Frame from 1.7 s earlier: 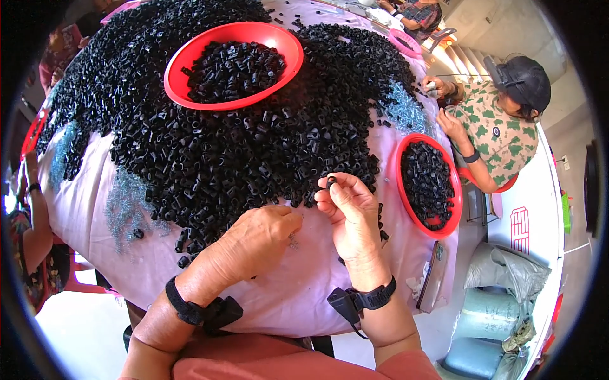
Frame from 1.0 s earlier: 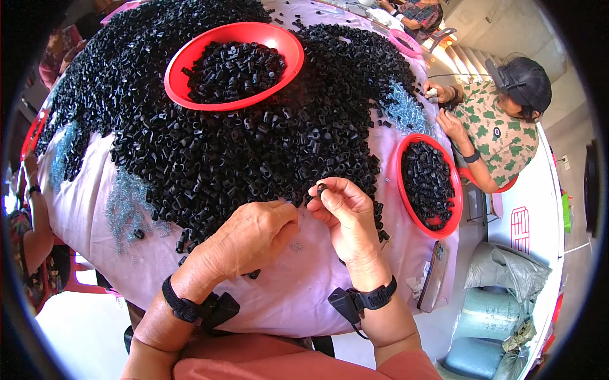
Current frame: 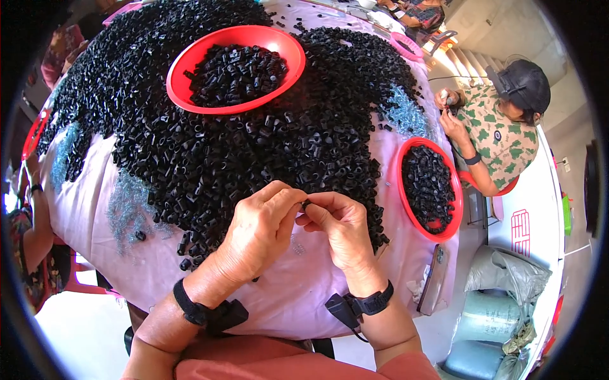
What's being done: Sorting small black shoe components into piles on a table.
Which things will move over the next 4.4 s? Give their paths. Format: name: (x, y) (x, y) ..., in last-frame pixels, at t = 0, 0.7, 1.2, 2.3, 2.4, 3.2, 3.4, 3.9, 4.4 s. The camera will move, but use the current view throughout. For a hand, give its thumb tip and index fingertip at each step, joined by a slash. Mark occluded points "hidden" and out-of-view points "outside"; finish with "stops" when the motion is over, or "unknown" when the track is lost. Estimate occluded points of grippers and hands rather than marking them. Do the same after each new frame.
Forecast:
small black plastic cap: (305, 203) (308, 203) (307, 201) (322, 193) (322, 192) (306, 199) (307, 200) (307, 203) (305, 208)
left hand: (296, 206)/(304, 198) (297, 202)/(301, 196) (295, 204)/(299, 197) (278, 223)/(285, 219) (278, 224)/(285, 219) (295, 197)/(303, 186) (294, 198)/(304, 188) (305, 219)/(310, 188) (300, 218)/(307, 193)
right hand: (307, 206)/(302, 197) (306, 208)/(303, 199) (309, 206)/(307, 197) (321, 197)/(318, 184) (321, 197)/(318, 184) (307, 207)/(305, 197) (309, 205)/(306, 196) (312, 203)/(308, 197) (307, 206)/(303, 201)

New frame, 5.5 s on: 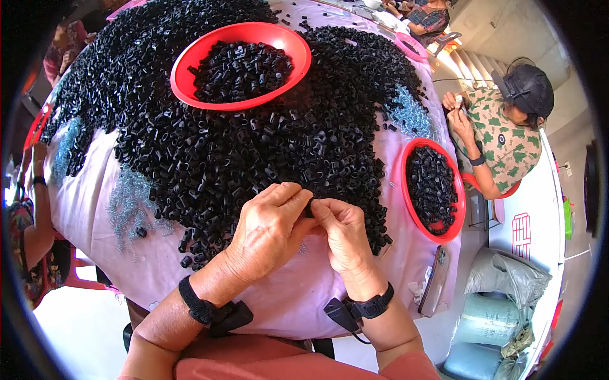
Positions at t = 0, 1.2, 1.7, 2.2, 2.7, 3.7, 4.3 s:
small black plastic cap: (309, 208) (312, 209) (311, 208) (263, 107) hidden hidden hidden
left hand: (306, 222)/(309, 193) (309, 221)/(311, 193) (309, 221)/(309, 197) (275, 157)/(244, 99) (288, 198)/(294, 185) (289, 235)/(294, 228) (288, 209)/(295, 202)
right hand: (313, 200)/(301, 208) (320, 197)/(302, 209) (325, 192)/(303, 206) (331, 188)/(319, 191) (342, 187)/(328, 180) (333, 187)/(319, 187) (317, 200)/(317, 197)

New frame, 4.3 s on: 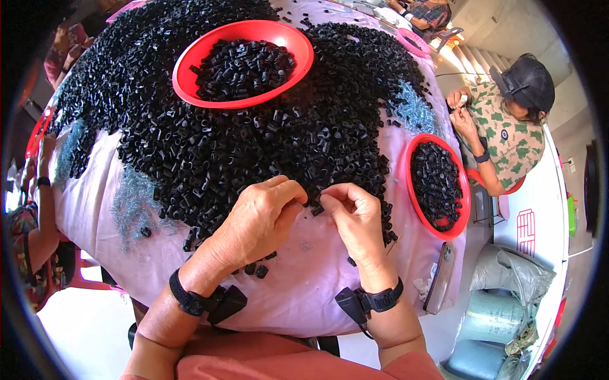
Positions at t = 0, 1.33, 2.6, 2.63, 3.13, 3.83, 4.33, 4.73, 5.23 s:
small black plastic cap: (318, 208) (310, 203) (314, 203) (314, 204) (319, 202) (336, 184) (336, 183) (333, 185) (331, 187)
left hand: (293, 206)/(299, 200) (297, 198)/(301, 190) (302, 203)/(310, 195) (302, 203)/(309, 196) (308, 205)/(316, 195) (289, 194)/(297, 188) (286, 206)/(298, 195) (281, 206)/(293, 195) (287, 214)/(296, 205)
right hand: (322, 197)/(322, 194) (308, 212)/(313, 182) (304, 211)/(311, 184) (304, 211)/(311, 184) (309, 206)/(318, 181) (331, 189)/(333, 174) (334, 188)/(334, 173) (330, 190)/(330, 175) (328, 191)/(327, 177)

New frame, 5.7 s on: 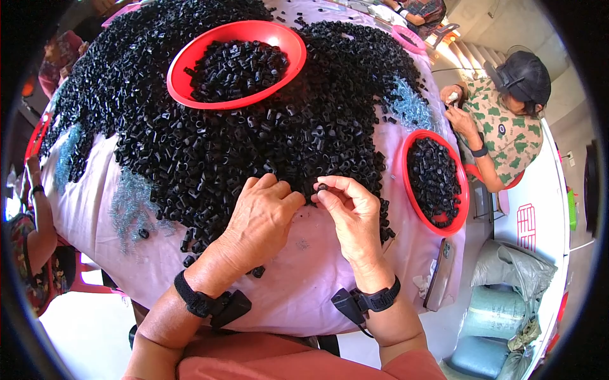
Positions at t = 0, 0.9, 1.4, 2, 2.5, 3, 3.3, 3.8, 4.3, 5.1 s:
small black plastic cap: (322, 188) (309, 197) (307, 201) (306, 207) (310, 199) (309, 204) (308, 205) (308, 202) (309, 204) (305, 200)
left hand: (287, 212)/(296, 205) (300, 196)/(307, 186) (308, 215)/(313, 191) (310, 218)/(314, 192) (307, 217)/(309, 187) (308, 217)/(312, 189) (309, 215)/(311, 189) (311, 215)/(311, 187) (308, 213)/(313, 186) (293, 195)/(300, 190)
right hand: (319, 192)/(318, 178) (305, 206)/(307, 186) (310, 200)/(310, 181) (312, 200)/(311, 181) (312, 199)/(312, 177) (312, 199)/(310, 184) (311, 200)/(310, 184) (312, 200)/(312, 182) (313, 197)/(313, 181) (309, 200)/(306, 179)

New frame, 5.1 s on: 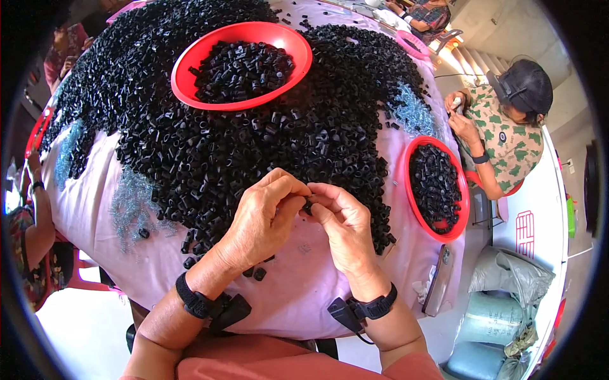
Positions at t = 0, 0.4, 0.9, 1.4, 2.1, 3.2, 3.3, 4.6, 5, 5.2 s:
small black plastic cap: (307, 204) (306, 204) (307, 205) (311, 204) (310, 201) (314, 214) (314, 213) (308, 209) (294, 221) (266, 114)
left hand: (296, 199)/(303, 195) (288, 194)/(297, 189) (295, 194)/(307, 190) (296, 198)/(307, 192) (295, 200)/(305, 189) (316, 226)/(329, 193) (316, 226)/(328, 192) (312, 223)/(310, 197) (294, 225)/(304, 201) (282, 166)/(251, 98)
right hand: (312, 205)/(308, 183) (310, 207)/(308, 186) (314, 204)/(308, 185) (320, 202)/(313, 182) (316, 204)/(314, 182) (321, 202)/(320, 182) (322, 202)/(320, 182) (335, 193)/(328, 182) (323, 197)/(321, 192) (322, 199)/(320, 192)

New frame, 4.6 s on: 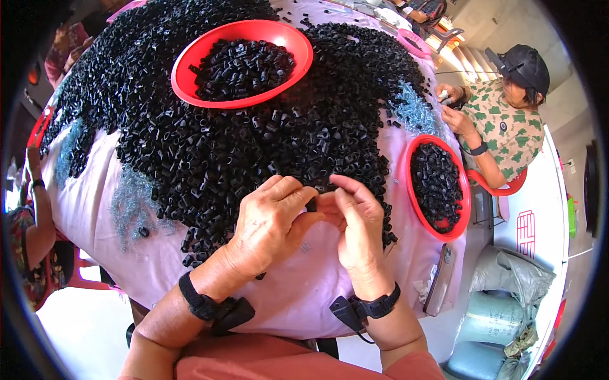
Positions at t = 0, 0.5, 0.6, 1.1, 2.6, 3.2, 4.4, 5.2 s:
small black plastic cap: (311, 204) (297, 216) (269, 106) hidden hidden hidden hidden hidden
small black plastic cap: hidden hidden hidden hidden (318, 199) (327, 191) (305, 206) (310, 203)
left hand: (315, 219)/(313, 191) (296, 220)/(307, 196) (285, 158)/(253, 90) (300, 190)/(304, 180) (299, 207)/(313, 186) (296, 230)/(300, 224) (296, 200)/(302, 194) (300, 203)/(303, 196)
right hand: (338, 189)/(330, 178) (326, 193)/(324, 188) (324, 195)/(322, 188) (329, 209)/(324, 196) (323, 195)/(316, 189) (325, 195)/(321, 183) (307, 214)/(305, 198) (306, 210)/(307, 190)

